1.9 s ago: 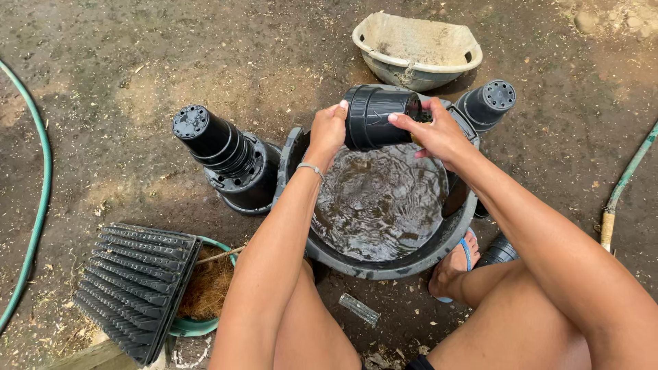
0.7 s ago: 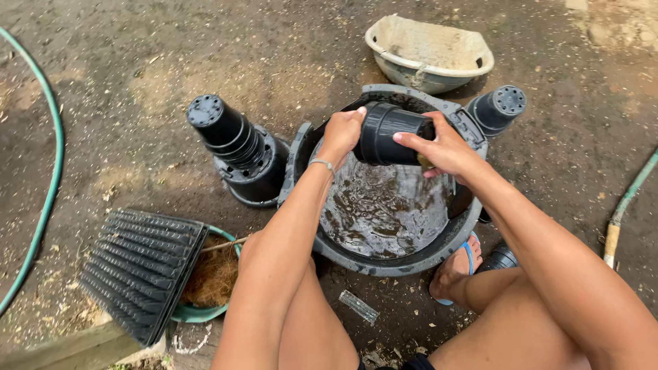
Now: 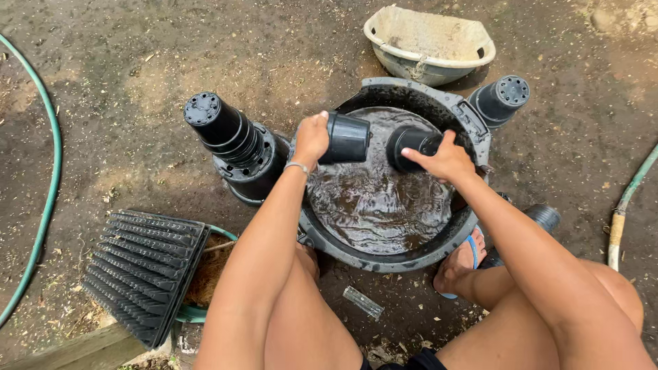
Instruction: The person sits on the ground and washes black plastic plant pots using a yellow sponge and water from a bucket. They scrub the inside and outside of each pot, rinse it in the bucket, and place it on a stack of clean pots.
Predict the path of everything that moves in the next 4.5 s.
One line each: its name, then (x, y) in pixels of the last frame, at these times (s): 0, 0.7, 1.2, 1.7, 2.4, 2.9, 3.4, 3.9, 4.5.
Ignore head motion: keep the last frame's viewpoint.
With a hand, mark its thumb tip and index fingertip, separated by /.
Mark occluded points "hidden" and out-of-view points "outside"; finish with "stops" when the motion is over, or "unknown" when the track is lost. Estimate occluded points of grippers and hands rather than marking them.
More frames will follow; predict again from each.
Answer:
black plastic plant pot: (344, 139) (354, 174) (368, 184) (389, 135) (404, 135) (377, 104) (394, 93) (388, 93) (379, 91)
black plastic plant pot: (413, 148) (427, 154) stops
yellow sponge: hidden hidden hidden (430, 161) (418, 95) (384, 126) (388, 116) (383, 114) (369, 124)
left hand: (327, 106)/(328, 120) (345, 167)/(350, 174) (360, 172)/(362, 175) (376, 112)/(379, 113) (388, 107)/(404, 113) (324, 78)/(374, 81) (326, 79)/(389, 78) (356, 95)/(369, 86) (340, 105)/(360, 94)
right hand: (405, 156)/(450, 137) (413, 214)/(415, 196) (410, 215)/(412, 214) (420, 166)/(426, 153) (421, 102)/(425, 82) (388, 138)/(386, 121) (397, 132)/(392, 121) (391, 134)/(388, 118) (377, 142)/(373, 128)

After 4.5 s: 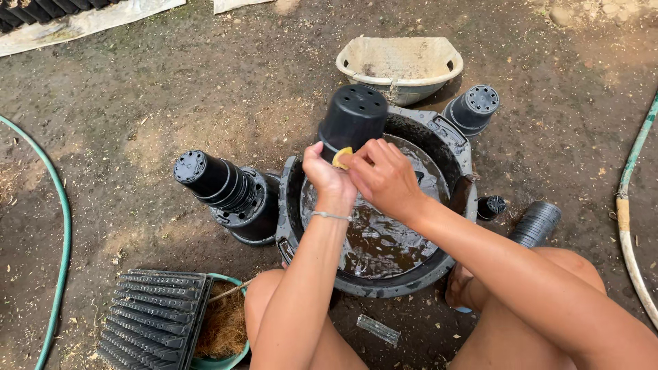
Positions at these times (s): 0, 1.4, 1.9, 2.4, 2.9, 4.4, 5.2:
black plastic plant pot: (353, 121) (331, 142) (354, 165) (359, 168) (366, 143) (344, 132) (354, 127)
yellow sponge: (342, 157) (381, 133) (379, 130) (363, 152) (357, 164) (372, 159) (389, 152)
left hand: (318, 141)/(336, 127) (304, 126)/(322, 123) (312, 118)/(324, 144) (331, 121)/(331, 145) (342, 126)/(336, 149) (303, 136)/(324, 126) (318, 135)/(340, 124)
right hand: (353, 172)/(346, 161) (377, 137)/(376, 125) (378, 137)/(376, 125) (367, 162)/(363, 151) (362, 178)/(360, 167) (368, 163)/(370, 150) (375, 150)/(385, 146)

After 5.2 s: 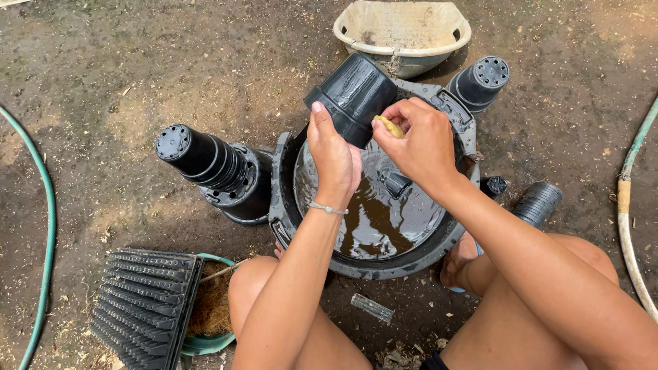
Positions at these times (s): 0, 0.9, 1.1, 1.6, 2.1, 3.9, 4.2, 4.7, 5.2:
black plastic plant pot: (353, 99) (358, 124) (376, 124) (383, 143) (371, 145) (355, 133) (353, 120) (368, 116) (386, 112)
yellow sponge: (390, 126) (381, 124) (376, 119) (386, 126) (373, 127) (354, 122) (366, 131) (421, 90) (430, 84)
left hand: (313, 106)/(337, 95) (371, 113)/(360, 112) (364, 107)/(347, 108) (377, 110)/(369, 112) (363, 114)/(363, 117) (342, 113)/(323, 117) (363, 118)/(348, 116) (329, 108)/(338, 104) (375, 137)/(349, 88)
right hand: (376, 124)/(386, 120) (369, 130)/(377, 108) (371, 147)/(386, 93) unknown

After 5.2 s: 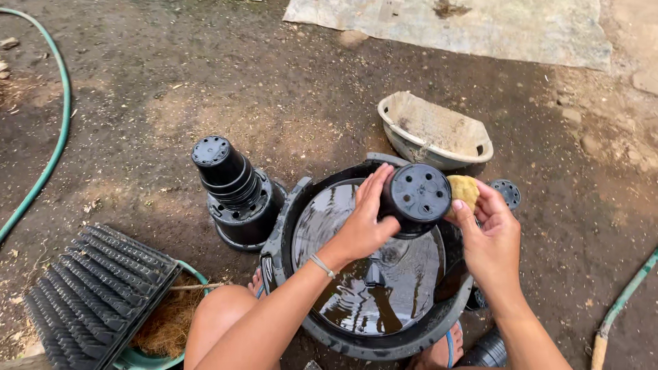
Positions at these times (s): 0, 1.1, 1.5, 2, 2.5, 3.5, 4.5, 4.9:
black plastic plant pot: (414, 200) (389, 190) (398, 194) (404, 205) (413, 208) (408, 201) (411, 211) (407, 204)
yellow sponge: (463, 192) (405, 218) (421, 197) (427, 198) (436, 208) (597, 338) (554, 280) (544, 267)
left hand: (396, 219)/(388, 168) (399, 217)/(369, 156) (402, 224)/(373, 163) (405, 238)/(382, 175) (418, 240)/(393, 177) (425, 227)/(388, 171) (426, 238)/(393, 180) (424, 229)/(389, 173)
right hand: (456, 203)/(462, 182) (410, 227)/(403, 212) (425, 209)/(424, 193) (429, 205)/(430, 188) (434, 214)/(435, 194) outside/(557, 215) outside (600, 278)/(561, 228)

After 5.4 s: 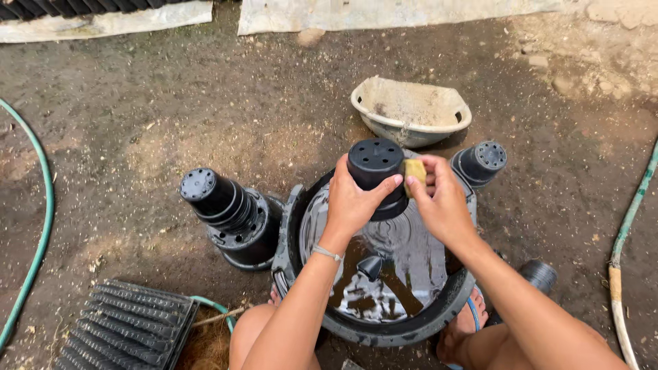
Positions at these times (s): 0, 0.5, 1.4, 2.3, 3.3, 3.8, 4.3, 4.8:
black plastic plant pot: (376, 175) (381, 177) (382, 176) (360, 172) (361, 168) (381, 182) (380, 178) (409, 196)
yellow sponge: (414, 175) (418, 177) (420, 181) (382, 200) (411, 176) (423, 180) (367, 208) (378, 198)
left hand: (399, 180)/(365, 155) (402, 180)/(371, 159) (401, 174)/(366, 156) (344, 148)/(360, 159) (315, 153)/(360, 145) (345, 152)/(374, 155) (346, 158)/(370, 158) (372, 170)/(403, 174)
right hand: (412, 178)/(418, 162) (411, 181)/(417, 163) (411, 188)/(417, 168) (394, 211)/(390, 190) (408, 189)/(415, 171) (427, 193)/(428, 169) (373, 216)/(367, 207) (400, 185)/(402, 185)

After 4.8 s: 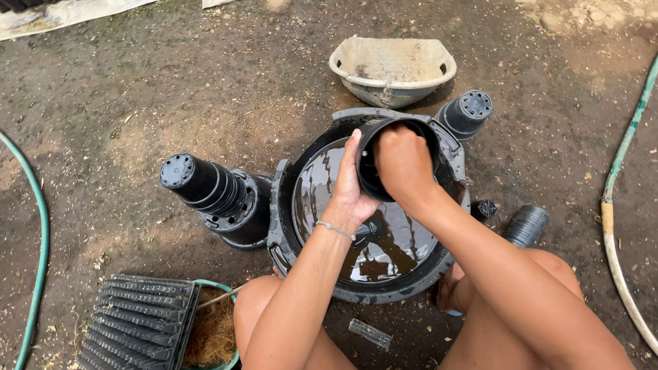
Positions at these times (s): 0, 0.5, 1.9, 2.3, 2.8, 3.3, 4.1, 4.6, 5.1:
black plastic plant pot: (391, 154) (382, 152) (380, 157) (378, 153) (391, 155) (356, 146) (336, 201) (334, 194) (338, 189)
yellow sponge: (358, 159) (367, 148) hidden (369, 165) (383, 174) (393, 182) (385, 204) (381, 214) (389, 225)
left hand: (350, 131)/(383, 132) (347, 127)/(372, 129) (362, 129)/(383, 140) (352, 128)/(374, 134) (372, 131)/(391, 144) (374, 148)/(321, 138) (348, 187)/(319, 199) (347, 192)/(309, 197) (349, 208)/(320, 175)
right hand: (381, 143)/(384, 144) (377, 164)/(377, 158) (390, 165)/(387, 158) (378, 163)/(378, 154) (395, 166)/(390, 155) (397, 185)/(393, 171) (368, 214)/(374, 203) (376, 217)/(381, 206) (384, 229)/(390, 213)

